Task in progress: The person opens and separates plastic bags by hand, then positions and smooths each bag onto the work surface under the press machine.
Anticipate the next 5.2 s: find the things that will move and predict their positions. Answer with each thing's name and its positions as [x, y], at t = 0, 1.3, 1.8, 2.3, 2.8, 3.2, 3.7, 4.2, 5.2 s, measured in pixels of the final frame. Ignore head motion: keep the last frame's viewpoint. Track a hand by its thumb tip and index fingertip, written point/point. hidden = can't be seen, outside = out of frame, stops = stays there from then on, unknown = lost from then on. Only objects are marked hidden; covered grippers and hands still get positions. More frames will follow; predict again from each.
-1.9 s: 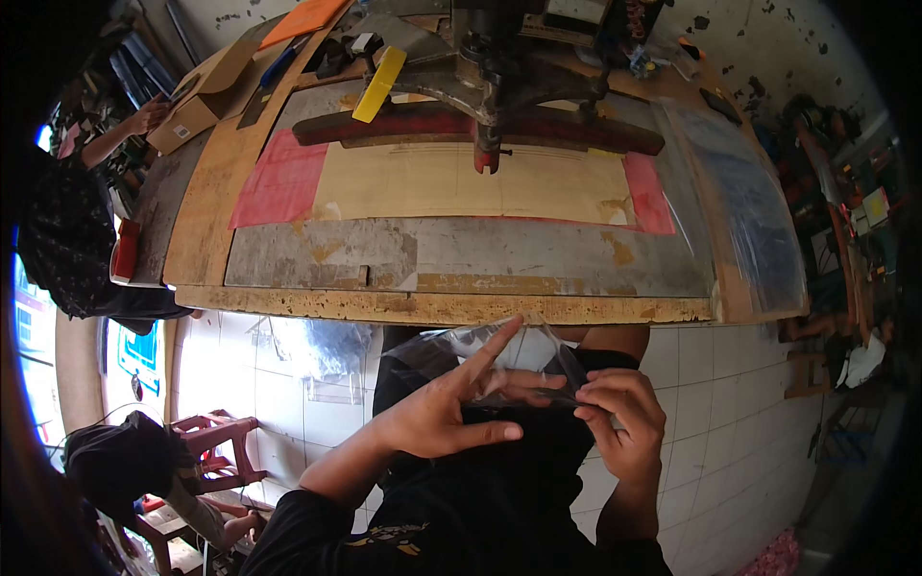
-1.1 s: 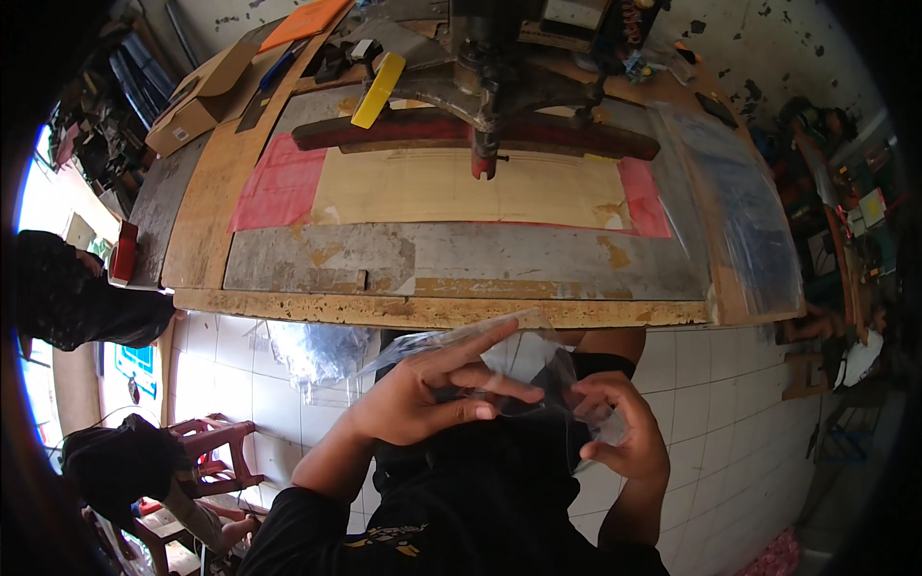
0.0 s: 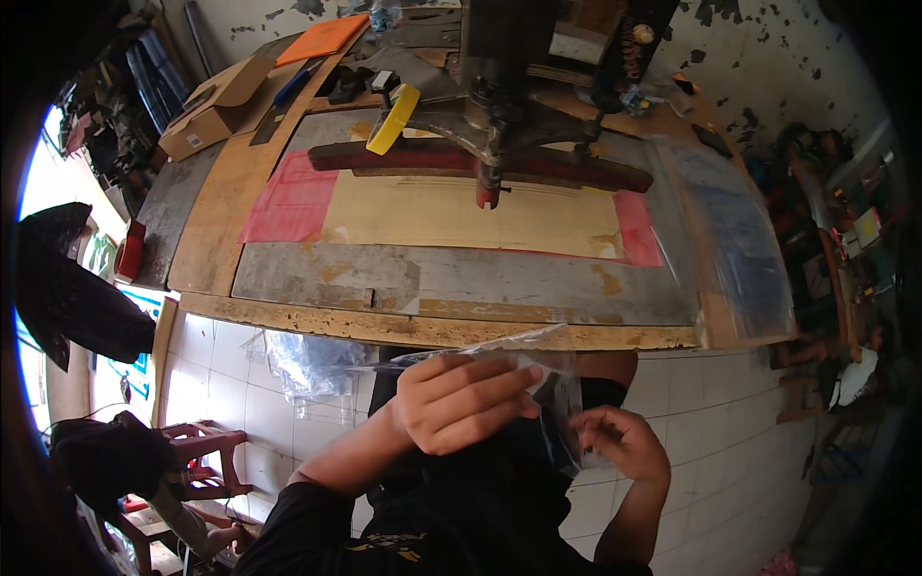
clear plastic bag: [519, 389] [545, 406] [548, 397] [542, 387] [510, 382] stops
left hand: [529, 401]/[518, 389] [543, 402]/[536, 365] [509, 392]/[499, 382] [507, 373]/[493, 362] [439, 279]/[428, 276] [419, 313]/[413, 302] [423, 291]/[429, 292] [420, 286]/[429, 289] [410, 277]/[419, 282]
right hand: [585, 441]/[576, 424] [562, 385]/[571, 373] [596, 355]/[600, 353] [611, 337]/[607, 339] [640, 309]/[635, 309] [630, 307]/[624, 309] [645, 301]/[635, 306] [644, 302]/[636, 306] [637, 308]/[630, 312]

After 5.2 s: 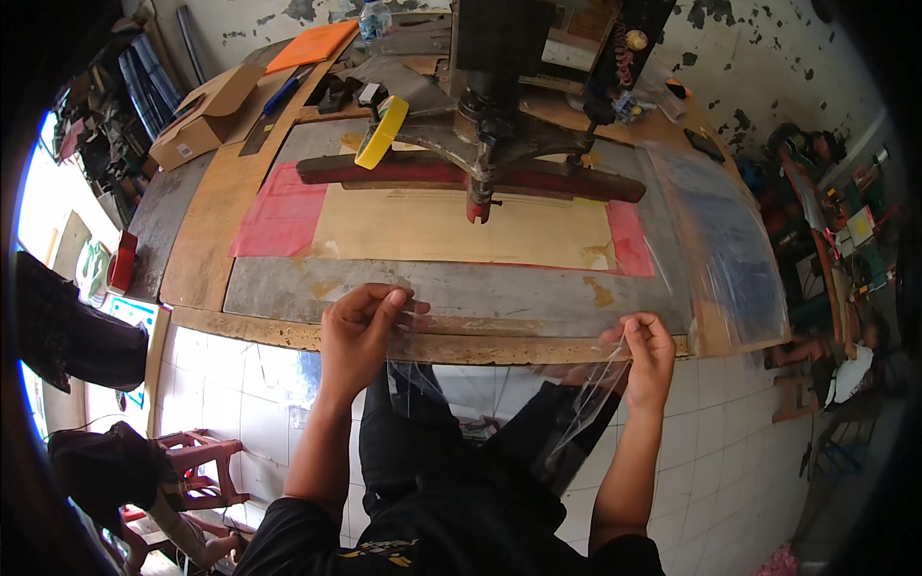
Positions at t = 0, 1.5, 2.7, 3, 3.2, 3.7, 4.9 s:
clear plastic bag: [501, 396] [492, 371] [478, 301] [481, 297] stops
left hand: [400, 293]/[409, 297] [377, 274]/[375, 272] [381, 238]/[387, 222] [383, 236]/[391, 217] [386, 233]/[393, 215] [390, 234]/[397, 214] [392, 243]/[399, 213]
right hand: [629, 319]/[622, 323] [621, 283]/[616, 290] [574, 236]/[570, 226] [580, 237]/[573, 224] [585, 236]/[576, 221] stops

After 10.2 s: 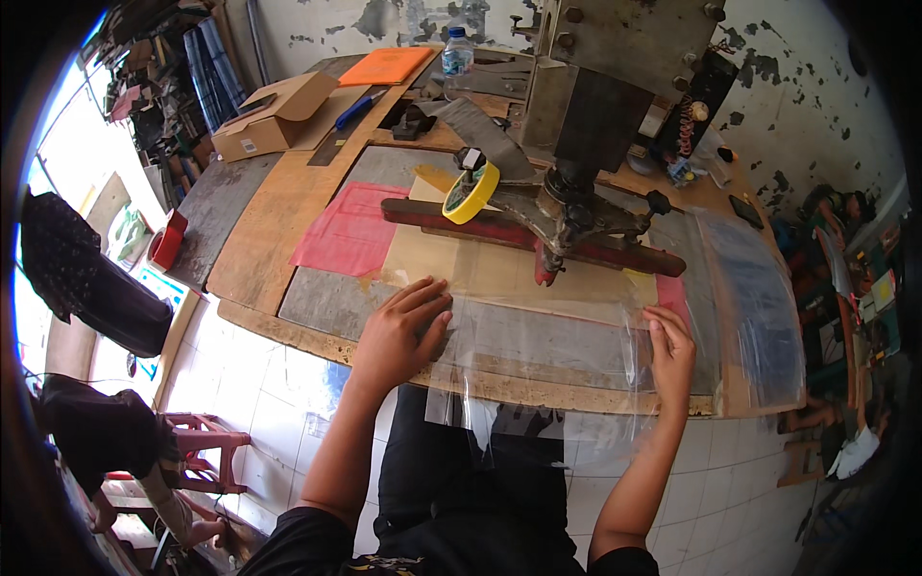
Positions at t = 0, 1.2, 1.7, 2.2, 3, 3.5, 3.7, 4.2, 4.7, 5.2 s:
clear plastic bag: [536, 360] [538, 359] [541, 359] [541, 359] [542, 360] [542, 351] [541, 368] [577, 396] [564, 392] [547, 378]
right hand: [654, 321]/[647, 314] [656, 321]/[649, 318] [656, 321]/[649, 320] [656, 320]/[649, 320] [653, 319]/[649, 312] [640, 299]/[640, 293] [647, 320]/[643, 313] [713, 391]/[706, 380] [713, 383]/[706, 373] [669, 376]/[676, 360]

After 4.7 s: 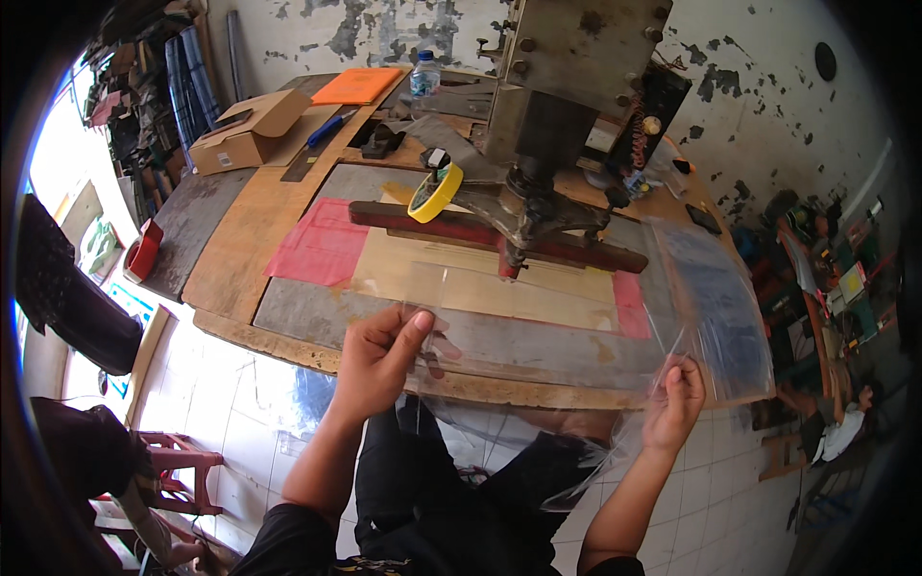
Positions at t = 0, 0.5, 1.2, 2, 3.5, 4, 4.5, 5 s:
clear plastic bag: [530, 383] [513, 373] [509, 390] [525, 407] [556, 404] [548, 414] [529, 410] [540, 436]
left hand: [425, 316]/[441, 330] [405, 302]/[418, 314] [414, 336]/[418, 335] [410, 378]/[420, 377] [446, 444]/[471, 394] [439, 367]/[454, 374] [413, 373]/[413, 351] [521, 446]/[518, 428]
right hand: [677, 369]/[670, 361] [632, 366]/[638, 351] [619, 372]/[606, 353] [654, 391]/[645, 383] [700, 380]/[676, 381] [681, 388]/[667, 395] [649, 392]/[665, 376] [551, 435]/[573, 403]

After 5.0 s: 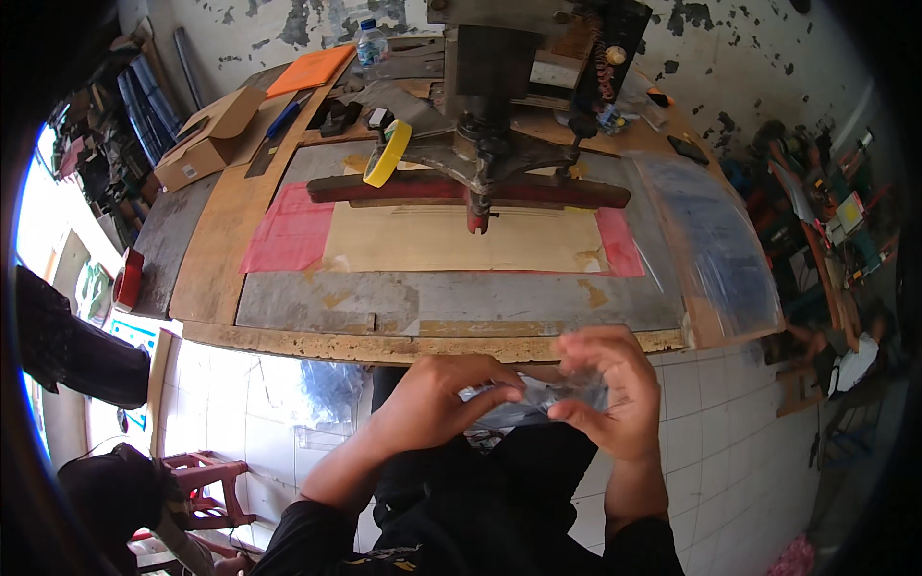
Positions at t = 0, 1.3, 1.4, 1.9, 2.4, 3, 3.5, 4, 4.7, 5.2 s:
clear plastic bag: [533, 396] [523, 378] [521, 375] [548, 401] [541, 416] [563, 413] [533, 417] [533, 420] [549, 414] [556, 396]
left hand: [515, 408]/[510, 388] [413, 353]/[419, 336] [413, 358]/[417, 339] [466, 389]/[467, 368] [432, 382]/[474, 389] [489, 429]/[482, 405] [497, 378]/[495, 335] [496, 386]/[501, 341] [507, 390]/[499, 385] [467, 365]/[461, 372]
right hand: [544, 393]/[562, 356] [586, 402]/[613, 369] [603, 396]/[626, 359] [555, 443]/[519, 409] [520, 488]/[520, 402] [517, 454]/[534, 411] [525, 456]/[524, 423] [519, 462]/[529, 419] [529, 444]/[555, 393] [666, 410]/[664, 389]

